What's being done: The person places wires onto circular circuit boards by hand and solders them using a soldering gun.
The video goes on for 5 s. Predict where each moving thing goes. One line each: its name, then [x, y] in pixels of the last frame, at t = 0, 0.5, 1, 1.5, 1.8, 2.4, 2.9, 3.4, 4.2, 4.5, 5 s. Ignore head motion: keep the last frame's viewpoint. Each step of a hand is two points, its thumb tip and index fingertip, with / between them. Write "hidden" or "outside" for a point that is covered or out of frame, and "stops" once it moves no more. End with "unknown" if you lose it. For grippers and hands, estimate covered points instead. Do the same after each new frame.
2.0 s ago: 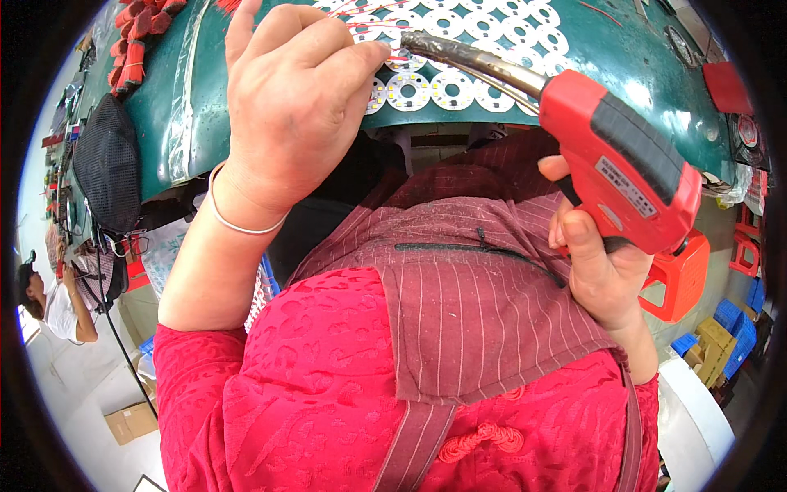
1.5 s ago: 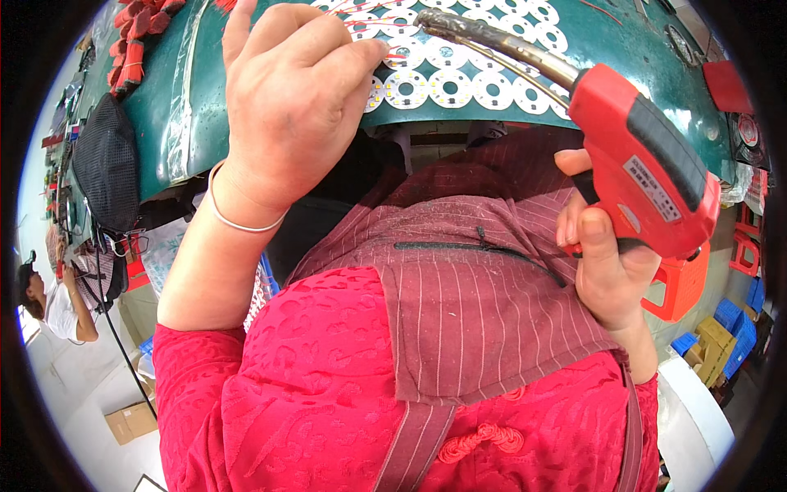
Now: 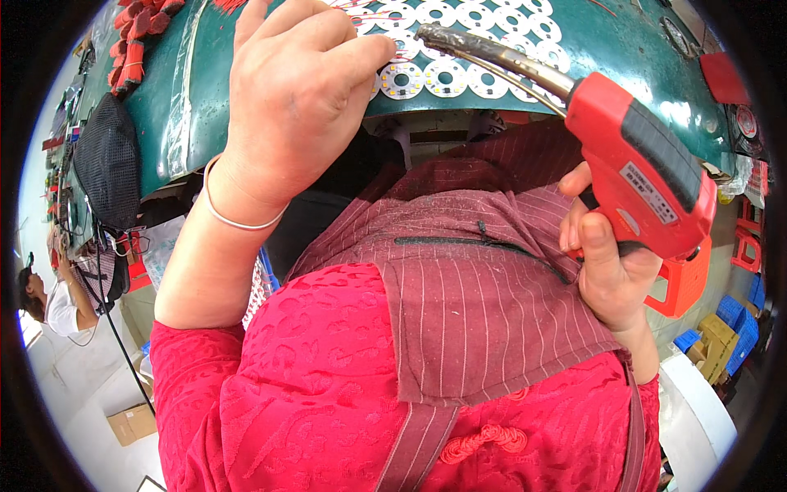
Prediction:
red soldering gun: [627, 157] [620, 159] [610, 156] [624, 153] [621, 151] [631, 162] [623, 171] [612, 176] [634, 178] [641, 194] [627, 194]
small bunch of red wires: [392, 57] [392, 57] [393, 58] [395, 56] [388, 56] [375, 63] [388, 81] [389, 83] [386, 83] [398, 80] [401, 86]
left hand: [372, 59]/[394, 49] [373, 60]/[398, 50] [374, 65]/[398, 53] [372, 61]/[397, 52] [371, 62]/[394, 51] [352, 77]/[381, 61] [365, 83]/[390, 73] [364, 82]/[385, 74] [364, 79]/[389, 72] [366, 89]/[400, 79] [369, 93]/[401, 88]
right hand: [578, 219]/[592, 150] [568, 223]/[585, 156] [558, 218]/[568, 179] [574, 217]/[586, 148] [577, 217]/[587, 146] [589, 227]/[591, 156] [574, 241]/[585, 161] [570, 240]/[582, 167] [587, 240]/[591, 170] [599, 255]/[604, 183] [576, 256]/[589, 196]

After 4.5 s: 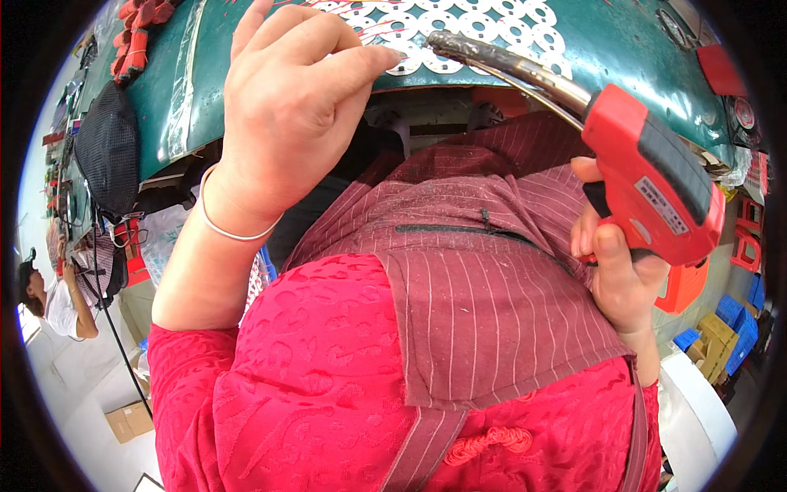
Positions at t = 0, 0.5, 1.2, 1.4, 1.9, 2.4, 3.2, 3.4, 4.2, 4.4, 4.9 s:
red soldering gun: [641, 169] [627, 170] [626, 178] [636, 167] [659, 161] [674, 118] [667, 24] [668, 24] [673, 30] stops
small bunch of red wires: [398, 58] [401, 64] [401, 67] [397, 65] [392, 67] [383, 79] stops
left hand: [367, 68]/[401, 57] [370, 72]/[401, 66] [371, 74]/[398, 68] [369, 74]/[395, 68] [369, 86]/[387, 74] [356, 63]/[373, 44] outside outside outside outside outside
right hand: [602, 229]/[603, 160] [579, 233]/[589, 175] [572, 233]/[588, 171] [587, 227]/[593, 163] [627, 209]/[621, 148] [652, 159]/[641, 112] [678, 51]/[649, 24] [677, 50]/[648, 21] [682, 54]/[653, 24] [684, 55]/[656, 26] [687, 57]/[656, 27]

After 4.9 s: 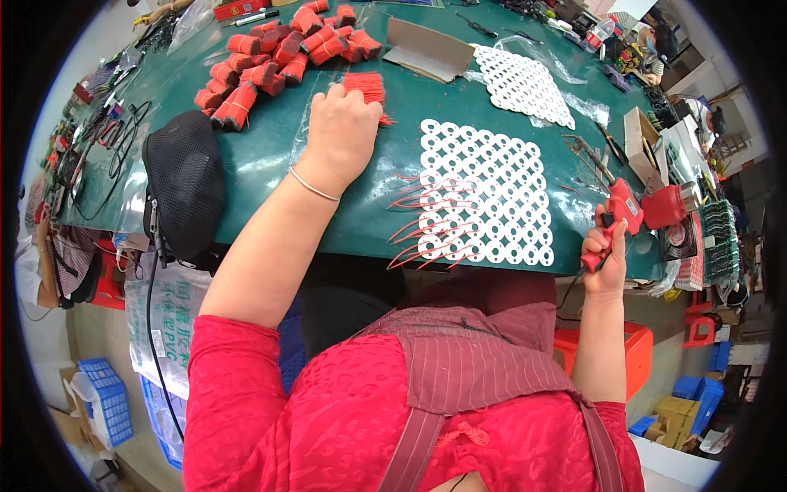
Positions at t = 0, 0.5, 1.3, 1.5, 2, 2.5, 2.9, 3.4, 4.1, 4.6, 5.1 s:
red soldering gun: [621, 204] [619, 205] [619, 203] [618, 203] [619, 202] [619, 203] [618, 204] [612, 225] [586, 249] [576, 250] [572, 253]
small bunch of red wires: hidden hidden [377, 118] [375, 123] [384, 122] [415, 135] [442, 148] [485, 188] stops
left hand: [363, 119]/[366, 121] [365, 118]/[368, 119] [359, 115]/[364, 113] [357, 123]/[359, 124] [356, 114]/[358, 119] [371, 128]/[368, 133] [420, 134]/[425, 139] [466, 182]/[484, 181] [459, 188]/[481, 185] [463, 188]/[486, 185] [465, 186]/[487, 187]
right hand: [626, 223]/[610, 202] [624, 223]/[607, 203] [621, 222]/[607, 202] [621, 222]/[606, 202] [621, 222]/[606, 200] [623, 222]/[607, 200] [623, 223]/[605, 200] [606, 249]/[596, 227] [569, 280]/[571, 246] [556, 283]/[560, 252] [549, 288]/[557, 259]

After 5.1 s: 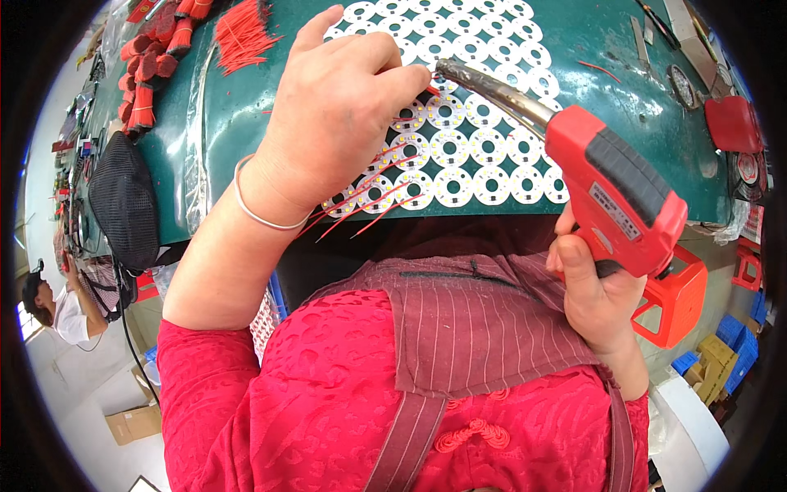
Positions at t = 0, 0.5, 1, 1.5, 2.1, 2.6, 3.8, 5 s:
red soldering gun: [604, 184] [610, 187] [595, 188] [625, 197] [616, 201] [607, 199] [625, 222] [607, 218]
small bunch of red wires: [428, 90] [427, 89] [428, 89] [426, 86] [437, 99] [437, 98] [440, 114] [435, 118]
left hand: [391, 88]/[429, 79] [393, 90]/[430, 81] [391, 92]/[427, 79] [399, 84]/[427, 77] [425, 97]/[428, 95] [423, 96]/[426, 95] [411, 117]/[441, 112] [411, 113]/[421, 116]
right hand: [561, 244]/[576, 193] [564, 239]/[592, 178] [547, 242]/[559, 212] [574, 250]/[598, 180] [567, 253]/[579, 218] [562, 253]/[580, 202] [575, 273]/[594, 209] [558, 270]/[578, 220]

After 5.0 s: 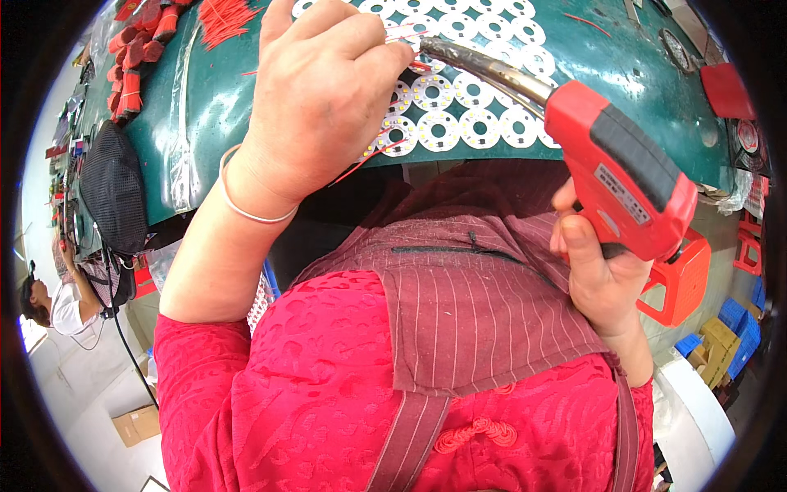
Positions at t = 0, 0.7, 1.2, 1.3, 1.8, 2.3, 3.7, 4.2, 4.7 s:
red soldering gun: [607, 165] [627, 172] [633, 178] [634, 179] [629, 179] [618, 178] [633, 195] [626, 196] [623, 199]
small bunch of red wires: [416, 65] [410, 68] [433, 73] [430, 72] [429, 69] [429, 70] [428, 101] [425, 92] [426, 94]
left hand: [391, 63]/[400, 63] [393, 64]/[410, 57] [406, 69]/[432, 63] [409, 69]/[431, 63] [411, 71]/[430, 65] [414, 71]/[430, 64] [399, 97]/[425, 88] [399, 90]/[416, 83] [407, 91]/[420, 84]
right hand: [560, 223]/[577, 168] [580, 228]/[594, 164] [592, 230]/[600, 166] [595, 233]/[603, 168] [587, 237]/[599, 167] [569, 233]/[592, 168] [590, 250]/[602, 177] [576, 255]/[597, 179] [575, 258]/[596, 183]

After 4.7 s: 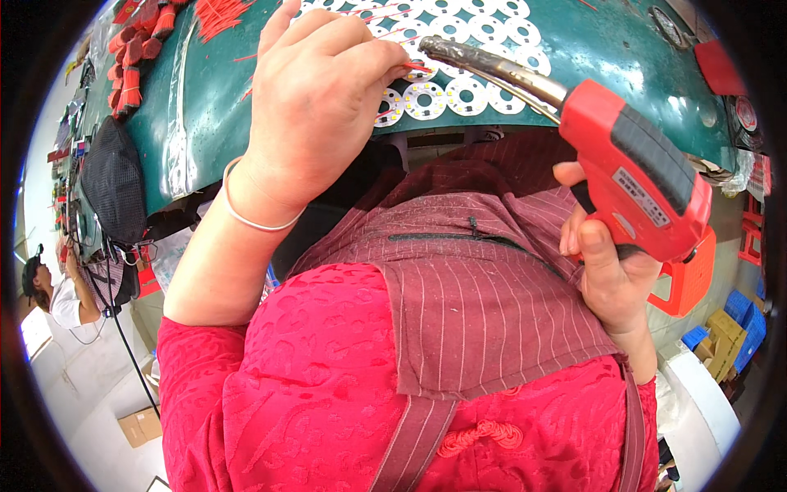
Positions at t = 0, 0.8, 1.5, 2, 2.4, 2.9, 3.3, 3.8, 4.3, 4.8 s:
red soldering gun: [622, 164] [614, 161] [629, 162] [625, 160] [621, 159] [614, 154] [618, 155] [612, 151] [613, 153] [626, 154]
right hand: [575, 227]/[594, 150] [568, 225]/[582, 166] [588, 220]/[591, 157] [583, 221]/[589, 151] [581, 219]/[590, 147] [577, 215]/[581, 146] [573, 218]/[579, 174] [578, 213]/[581, 157] [573, 218]/[575, 193] [590, 212]/[591, 151]

